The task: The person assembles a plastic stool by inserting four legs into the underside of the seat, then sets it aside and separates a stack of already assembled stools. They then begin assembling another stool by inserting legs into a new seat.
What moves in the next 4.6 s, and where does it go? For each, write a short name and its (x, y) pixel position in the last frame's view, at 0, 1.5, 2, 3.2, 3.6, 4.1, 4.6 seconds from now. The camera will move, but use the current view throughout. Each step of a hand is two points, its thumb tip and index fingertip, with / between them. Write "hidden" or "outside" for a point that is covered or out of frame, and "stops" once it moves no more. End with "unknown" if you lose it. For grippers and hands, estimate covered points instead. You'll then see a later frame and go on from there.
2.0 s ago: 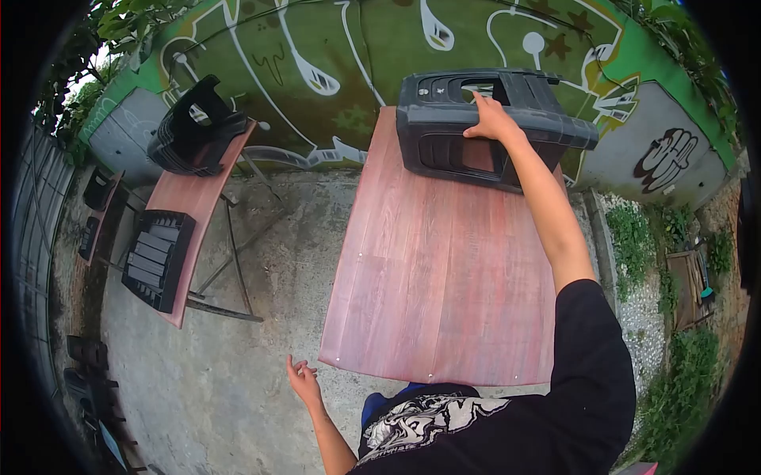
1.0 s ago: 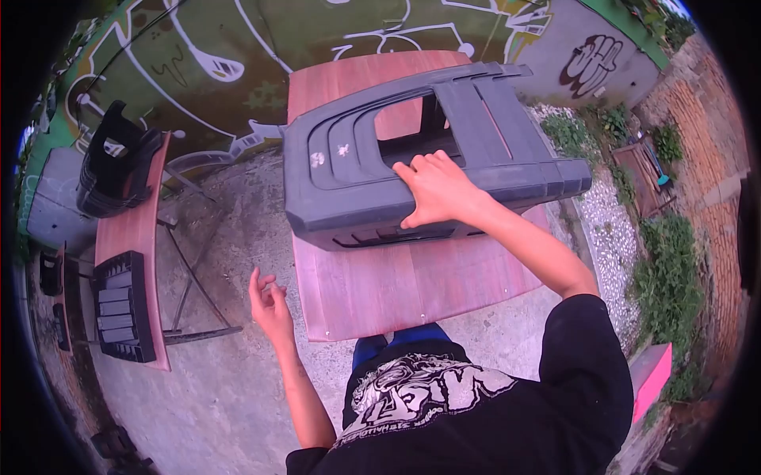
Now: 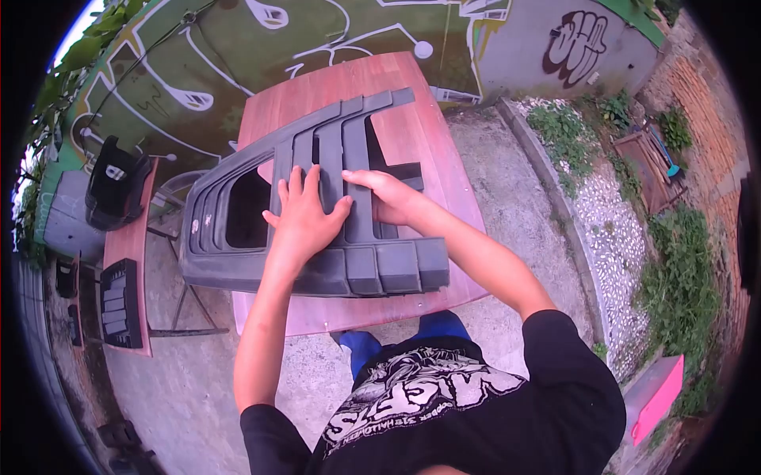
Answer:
dark plastic stool: (363, 202) (628, 246) (612, 271) (497, 143) (455, 133) (454, 141) (454, 141)
dark plastic stool: (307, 211) (289, 222) stops
left hand: (346, 202)/(313, 167) (563, 207)/(560, 209) (586, 238)/(575, 231) (480, 145)/(470, 158) (441, 137)/(437, 145) (465, 165)/(452, 170) (511, 200)/(500, 201)
right hand: (348, 168)/(336, 178) (683, 248)/(668, 247) (653, 275)/(643, 280) (520, 134)/(517, 133) (474, 125)/(473, 124) (487, 158)/(490, 156) (527, 210)/(520, 211)

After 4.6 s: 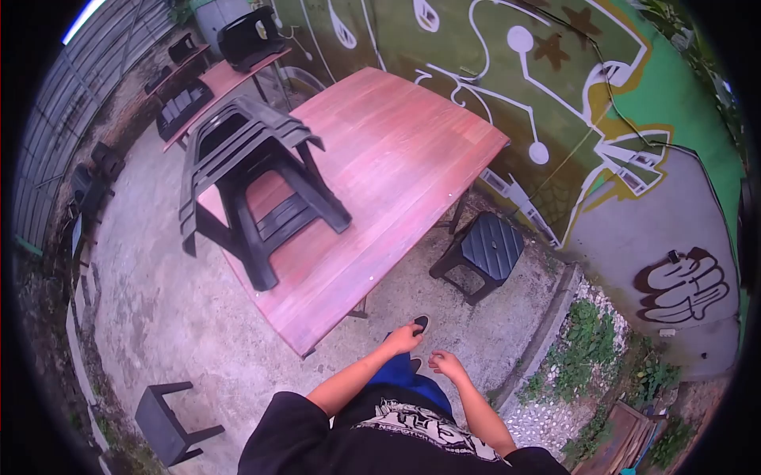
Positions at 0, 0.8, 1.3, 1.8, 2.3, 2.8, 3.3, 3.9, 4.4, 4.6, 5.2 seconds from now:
dark plastic stool: (262, 190) (260, 184) (259, 187) (319, 275) (363, 323) (376, 344) (429, 363) (423, 326) (425, 328) (416, 334) (416, 334)
dark plastic stool: (249, 176) (249, 171) (263, 172) (259, 168) (259, 193) stops
left hand: (419, 337)/(417, 328) (176, 181)/(175, 167) (212, 171)/(212, 150) (202, 169)/(202, 154) (269, 292)/(253, 245) (338, 335)/(328, 300) (405, 345)/(395, 330) (406, 311)/(402, 302) (402, 327)/(396, 312) (389, 375)/(389, 365) (213, 322)/(221, 319)
right hand: (429, 360)/(430, 355) (217, 162)/(220, 166) (226, 155)/(221, 163) (329, 271)/(318, 288) (419, 358)/(435, 346) (435, 349)/(418, 331) (462, 376)/(460, 375) (444, 334)/(450, 338) (440, 342)/(454, 346) (409, 360)/(417, 360) (191, 302)/(200, 290)

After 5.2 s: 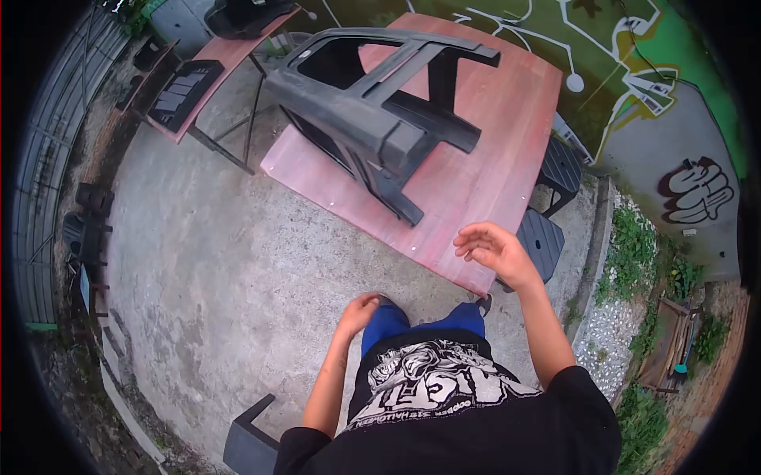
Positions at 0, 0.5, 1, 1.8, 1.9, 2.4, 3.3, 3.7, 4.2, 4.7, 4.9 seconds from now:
dark plastic stool: (363, 107) (363, 107) (356, 100) (355, 114) (354, 116) (351, 116) (247, 30) (295, 63) (345, 70) (366, 81) (360, 84)
dark plastic stool: (390, 121) (383, 111) (391, 123) (459, 205) (444, 191) (429, 166) (393, 155) (381, 130) (382, 124) (389, 126) (389, 131)
left hand: (376, 301)/(377, 294) (241, 107)/(245, 100) (302, 46)/(297, 40) (293, 42)/(303, 58) (289, 44)/(301, 61) (285, 62)/(294, 66) (241, 10)/(243, 6) (292, 57)/(304, 46) (343, 67)/(351, 59) (362, 82)/(372, 73) (350, 86)/(357, 78)
right hand: (472, 255)/(463, 238) (389, 69)/(392, 79) (368, 62)/(371, 65) (489, 203)/(525, 201) (448, 161)/(487, 145) (352, 155)/(363, 150) (366, 101)/(400, 112) (364, 104)/(388, 105) (366, 108)/(389, 108) (365, 110)/(385, 110) (367, 114)/(389, 116)

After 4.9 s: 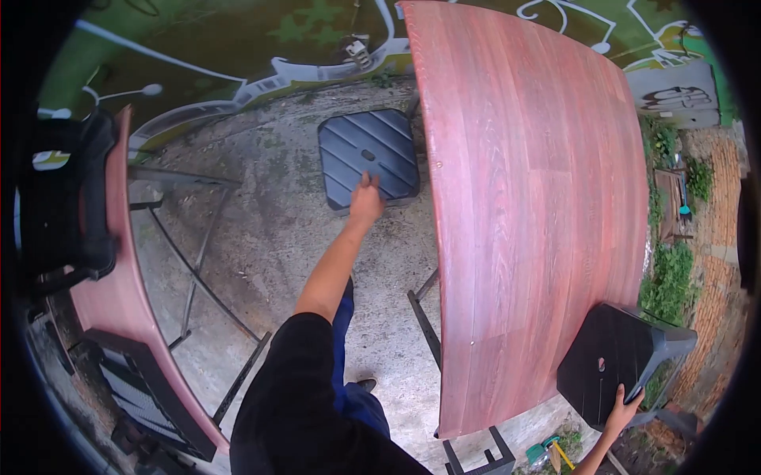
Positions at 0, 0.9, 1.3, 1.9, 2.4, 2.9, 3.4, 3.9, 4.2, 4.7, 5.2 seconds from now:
dark plastic stool: (618, 366) (589, 422) outside (312, 435) (358, 329) (377, 281) (377, 280) (362, 288) stops
woven-pattern plastic leg: (123, 366) (123, 366) (123, 366) (123, 366) (123, 366) (123, 366) (123, 366) (123, 366) (123, 366) (117, 378) (114, 428)
left hand: (378, 203)/(374, 177) (309, 431)/(299, 422) outside outside (319, 400)/(307, 371) (352, 319)/(338, 299) (333, 353)/(318, 330) (198, 462)/(192, 455) (170, 472)/(167, 469) (172, 469)/(169, 466) (136, 465)/(128, 464)
right hand: (623, 388)/(642, 385) outside unknown

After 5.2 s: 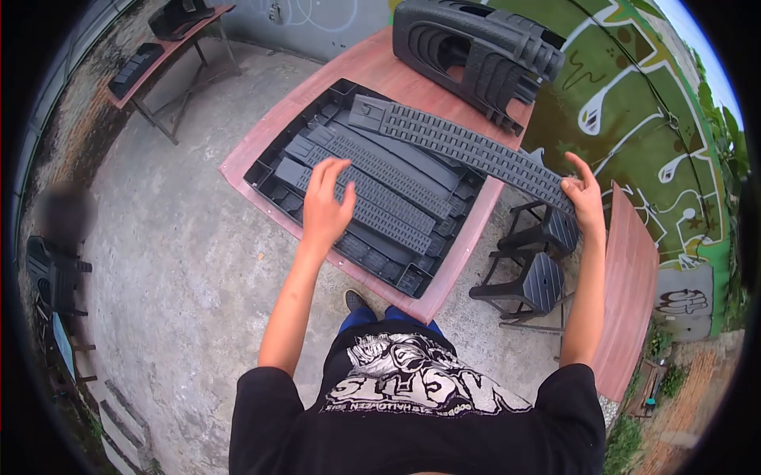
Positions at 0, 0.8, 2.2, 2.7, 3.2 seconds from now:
woven-pattern plastic leg: (464, 147) (513, 90) hidden hidden (504, 98)
left hand: (351, 185)/(349, 162) (447, 134)/(451, 103) unknown
right hand: (561, 183)/(565, 155) (594, 22)/(603, 19) unknown

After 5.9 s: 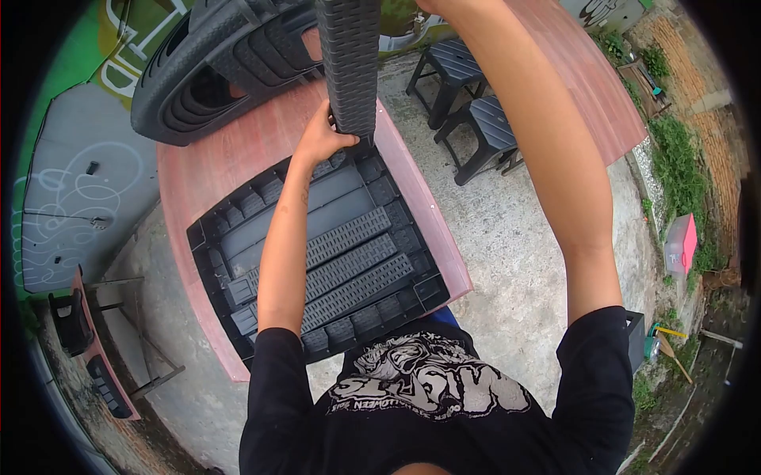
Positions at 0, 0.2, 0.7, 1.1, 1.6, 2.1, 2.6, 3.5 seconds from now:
woven-pattern plastic leg: (351, 57) (355, 63) (300, 76) (140, 212) (133, 224) (140, 229) (150, 223) (148, 219)
left hand: (360, 140)/(348, 99) (362, 141)/(351, 101) (308, 163)/(284, 128) (187, 245)/(162, 220) (181, 251)/(163, 230) (181, 251)/(172, 230) (188, 252)/(176, 227) (226, 297)/(217, 287)
right hand: outside outside outside (56, 219)/(39, 205) (66, 247)/(52, 237) (70, 252)/(59, 239) (79, 229)/(72, 221) (290, 272)/(280, 240)

